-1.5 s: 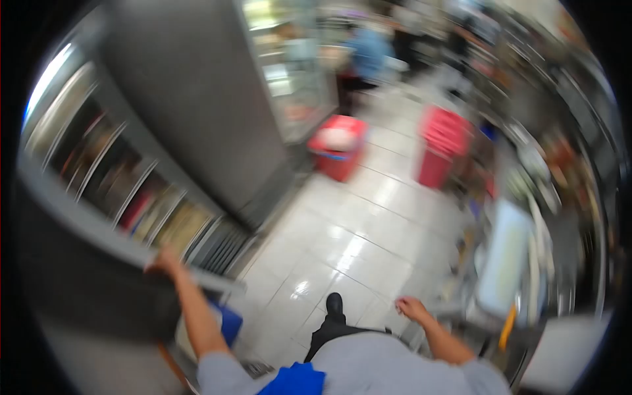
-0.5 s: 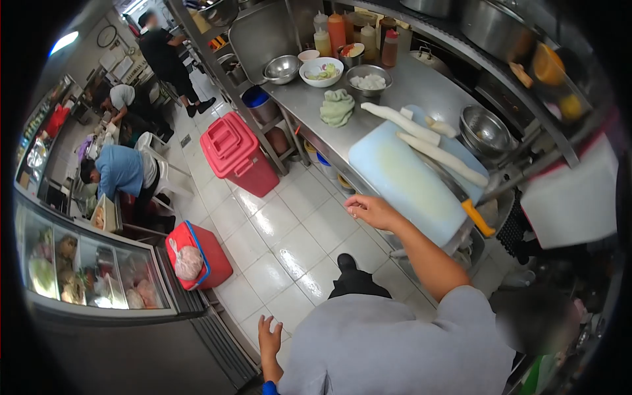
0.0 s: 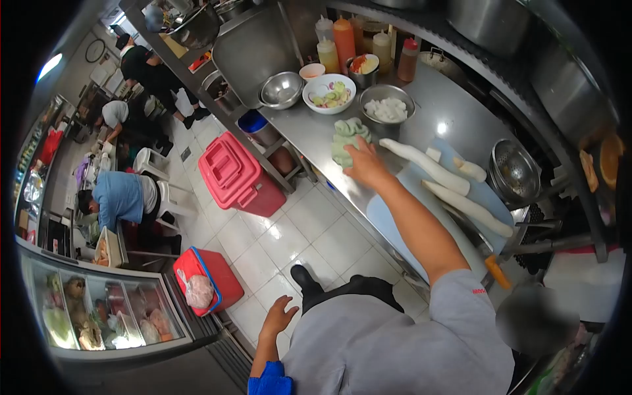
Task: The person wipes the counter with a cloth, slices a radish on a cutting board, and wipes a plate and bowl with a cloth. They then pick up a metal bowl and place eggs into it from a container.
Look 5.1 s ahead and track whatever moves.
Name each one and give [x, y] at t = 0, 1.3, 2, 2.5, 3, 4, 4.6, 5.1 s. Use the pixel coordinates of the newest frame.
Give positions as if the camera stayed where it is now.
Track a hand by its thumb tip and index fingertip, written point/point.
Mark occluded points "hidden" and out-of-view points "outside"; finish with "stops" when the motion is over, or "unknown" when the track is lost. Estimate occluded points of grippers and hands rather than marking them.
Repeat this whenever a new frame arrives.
light green cloth: [349, 141] [348, 160] [348, 160] [348, 160] [348, 160] [348, 160] [348, 160] [353, 158]
small green vegetable piece: hidden hidden [330, 81] [186, 56] hidden hidden hidden hidden
left hand: [296, 306]/[288, 296] [248, 239]/[246, 239] [237, 242]/[239, 244] [252, 223]/[256, 218] [270, 192]/[273, 191] [298, 265]/[301, 260] [344, 216]/[350, 202] [348, 173]/[357, 160]
right hand: [345, 173]/[343, 150] [328, 104]/[328, 96] [330, 82]/[331, 78] [188, 61]/[183, 51] [127, 97]/[141, 85] [370, 320]/[373, 325] [416, 312]/[419, 299] [369, 309]/[369, 309]

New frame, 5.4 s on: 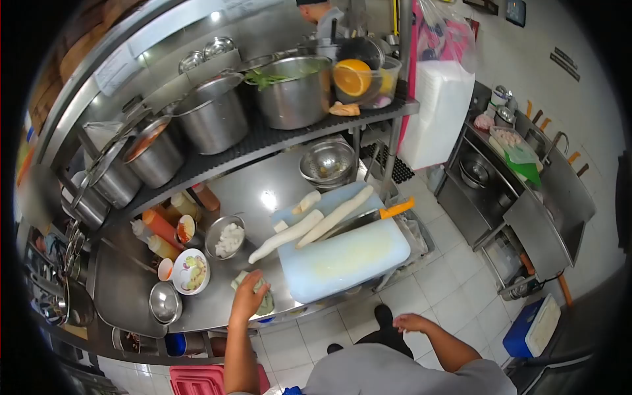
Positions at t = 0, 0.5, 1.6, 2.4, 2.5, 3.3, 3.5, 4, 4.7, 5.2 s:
light green cloth: [256, 294] [254, 289] [254, 289] [240, 286] [215, 299] [211, 308] [216, 296] [217, 303] stops
left hand: [268, 285]/[263, 273] [319, 277]/[312, 269] [324, 320]/[311, 320] [251, 291]/[243, 282] [228, 302]/[219, 294] [213, 308]/[206, 295] [226, 309]/[220, 300] [299, 328]/[296, 319] [306, 343]/[303, 335] [292, 366]/[291, 359]
right hand: [393, 322]/[392, 322] [431, 164]/[423, 161] [383, 131]/[379, 130] [451, 216]/[446, 214] [446, 249]/[444, 248] [415, 309]/[416, 314] [412, 289]/[410, 293] [415, 313]/[415, 316] [406, 302]/[407, 306] [401, 304]/[401, 307]

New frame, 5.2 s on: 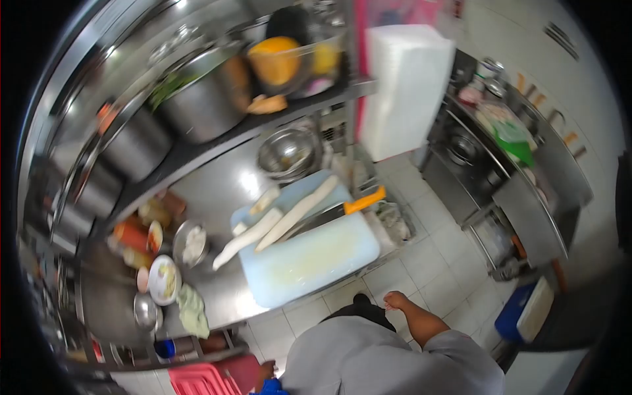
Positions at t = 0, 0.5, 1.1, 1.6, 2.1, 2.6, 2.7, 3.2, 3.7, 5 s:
light green cloth: [193, 311] [193, 311] [193, 311] [193, 311] [193, 311] [193, 311] [193, 311] [193, 311] [193, 311] [218, 308]
orange-handled knife: [333, 212] [333, 212] [334, 224] [335, 235] [413, 250] [411, 242] [399, 246] [344, 297] [399, 253] [291, 281]
left hand: [276, 363]/[274, 356] [281, 351]/[278, 349] [258, 334]/[253, 325] [237, 297]/[230, 285] [306, 251]/[306, 239] [251, 282]/[246, 272] [235, 289]/[229, 281] [233, 295]/[229, 287] [256, 243]/[251, 230] [221, 319]/[209, 304]
right hand: [381, 297]/[382, 299] [357, 282]/[358, 287] [355, 207]/[352, 197] [370, 244]/[353, 232] [426, 265]/[421, 257] [424, 265]/[419, 255] [417, 267]/[412, 255] [373, 305]/[366, 299] [407, 276]/[405, 272] [322, 290]/[308, 276]

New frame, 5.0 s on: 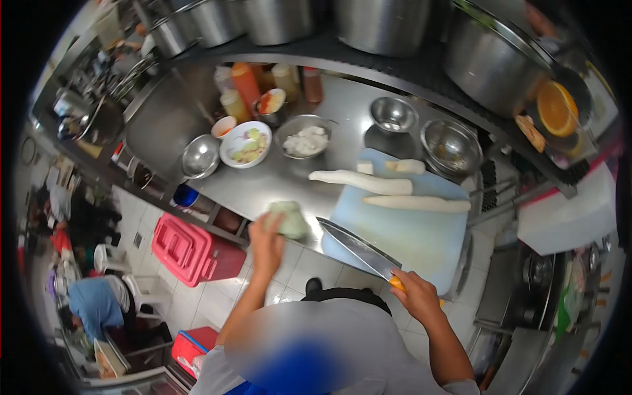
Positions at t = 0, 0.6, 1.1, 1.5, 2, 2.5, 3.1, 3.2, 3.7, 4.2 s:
light green cloth: [285, 219] [271, 223] [247, 190] [259, 199] stops
orange-handled knife: [375, 260] [358, 254] [402, 275] [407, 246] [407, 246] [406, 280] [415, 284] [420, 282] [431, 281] [428, 290]
short tapered radish piece: [407, 166] [407, 166] [407, 166] [407, 166] [407, 166] [407, 166] [409, 166] [409, 163] [400, 193] [388, 238]
left hand: [280, 233]/[285, 213] [263, 245]/[265, 222] [249, 203]/[248, 183] [290, 207]/[289, 194] [321, 198]/[323, 182] [393, 162]/[400, 149] [402, 170]/[405, 159] [403, 168]/[404, 157] [396, 202]/[397, 192] [385, 245]/[385, 227]
right hand: [392, 290]/[395, 271] [380, 281]/[376, 269] [415, 302]/[410, 286] [431, 274]/[432, 258] [434, 270]/[438, 254] [417, 314]/[422, 304] [418, 323]/[424, 317] [423, 321]/[430, 315] [438, 316]/[443, 309] [430, 322]/[437, 315]

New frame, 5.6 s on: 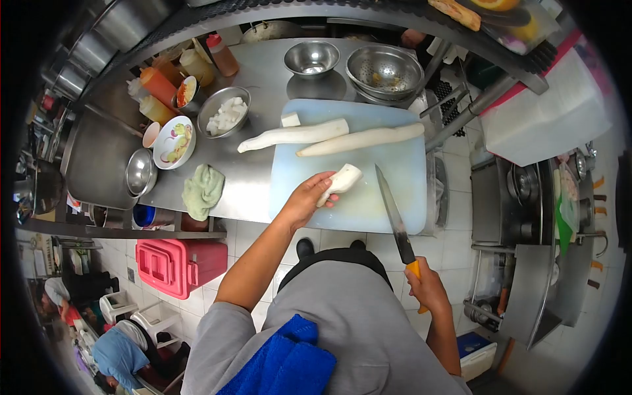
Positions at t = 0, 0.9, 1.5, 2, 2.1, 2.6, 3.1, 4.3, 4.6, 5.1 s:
orange-handled knife: [400, 234] [387, 236] [394, 242] [395, 238] [394, 237] [395, 240] [391, 244] [384, 233] [388, 245] [374, 228]
short tapered radish piece: [339, 184] [345, 197] [345, 198] [347, 188] [345, 185] [352, 198] [351, 196] [347, 194] stops
left hand: [329, 177]/[337, 173] [345, 205]/[347, 187] [344, 207]/[348, 188] [337, 205]/[340, 181] [334, 199]/[340, 180] [343, 207]/[349, 192] [344, 205]/[353, 190] [335, 203]/[345, 189] stops
right hand: [407, 270]/[413, 262] [402, 276]/[412, 270] [406, 283]/[415, 275] [404, 276]/[414, 271] [403, 275]/[412, 269] [409, 279]/[419, 272] [409, 286]/[420, 276] [400, 276]/[413, 271] [405, 286]/[419, 284] [390, 264]/[402, 261]

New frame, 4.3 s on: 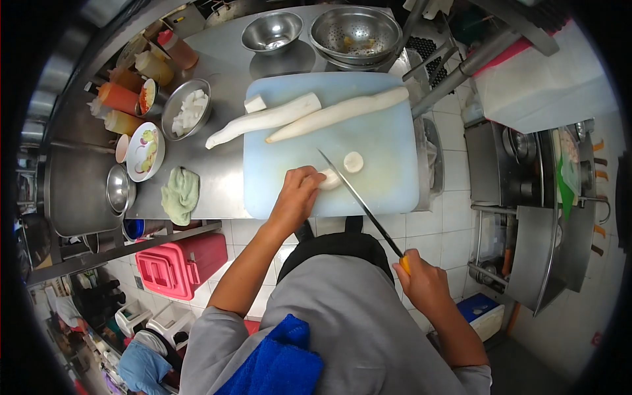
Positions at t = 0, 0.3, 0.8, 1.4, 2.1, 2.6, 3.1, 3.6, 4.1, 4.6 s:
orange-handled knife: [372, 218] [378, 232] [362, 213] [372, 235] [389, 217] [394, 219] [375, 224] [361, 230] [357, 230] [363, 219]
short tapered radish piece: [327, 180] [326, 179] [323, 181] [317, 183] [308, 189] [307, 184] [307, 179] [306, 181] [303, 181] [288, 184]
left hand: [315, 190]/[323, 175] [314, 190]/[324, 174] [314, 190]/[320, 176] [315, 189]/[315, 176] [305, 196]/[300, 183] [304, 190]/[297, 179] [304, 185]/[299, 174] [305, 188]/[303, 175] [306, 187]/[302, 174] [295, 186]/[287, 174]
right hand: [394, 264]/[408, 258] [401, 276]/[415, 272] [383, 250]/[396, 246] [396, 279]/[411, 276] [400, 259]/[413, 252] [405, 263]/[416, 258] [391, 269]/[403, 261] [383, 273]/[398, 266] [383, 275]/[398, 271] [385, 257]/[397, 252]

